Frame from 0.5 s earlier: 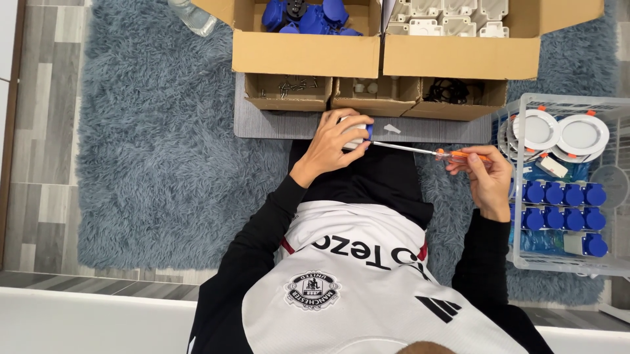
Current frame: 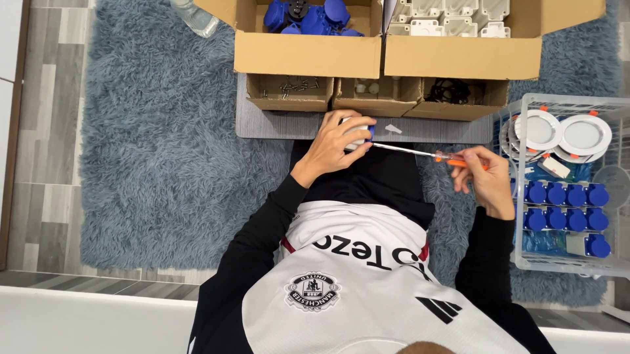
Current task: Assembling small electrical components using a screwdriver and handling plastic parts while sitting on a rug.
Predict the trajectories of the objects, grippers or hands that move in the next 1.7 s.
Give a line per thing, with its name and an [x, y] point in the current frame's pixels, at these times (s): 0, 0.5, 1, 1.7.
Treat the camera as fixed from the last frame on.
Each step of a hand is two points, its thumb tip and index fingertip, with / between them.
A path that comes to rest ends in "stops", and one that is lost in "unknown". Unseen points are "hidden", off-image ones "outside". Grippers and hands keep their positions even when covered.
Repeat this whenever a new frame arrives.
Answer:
right hand: [470, 150]/[458, 153] [451, 165]/[457, 156] [457, 157]/[461, 147] [454, 161]/[461, 150]

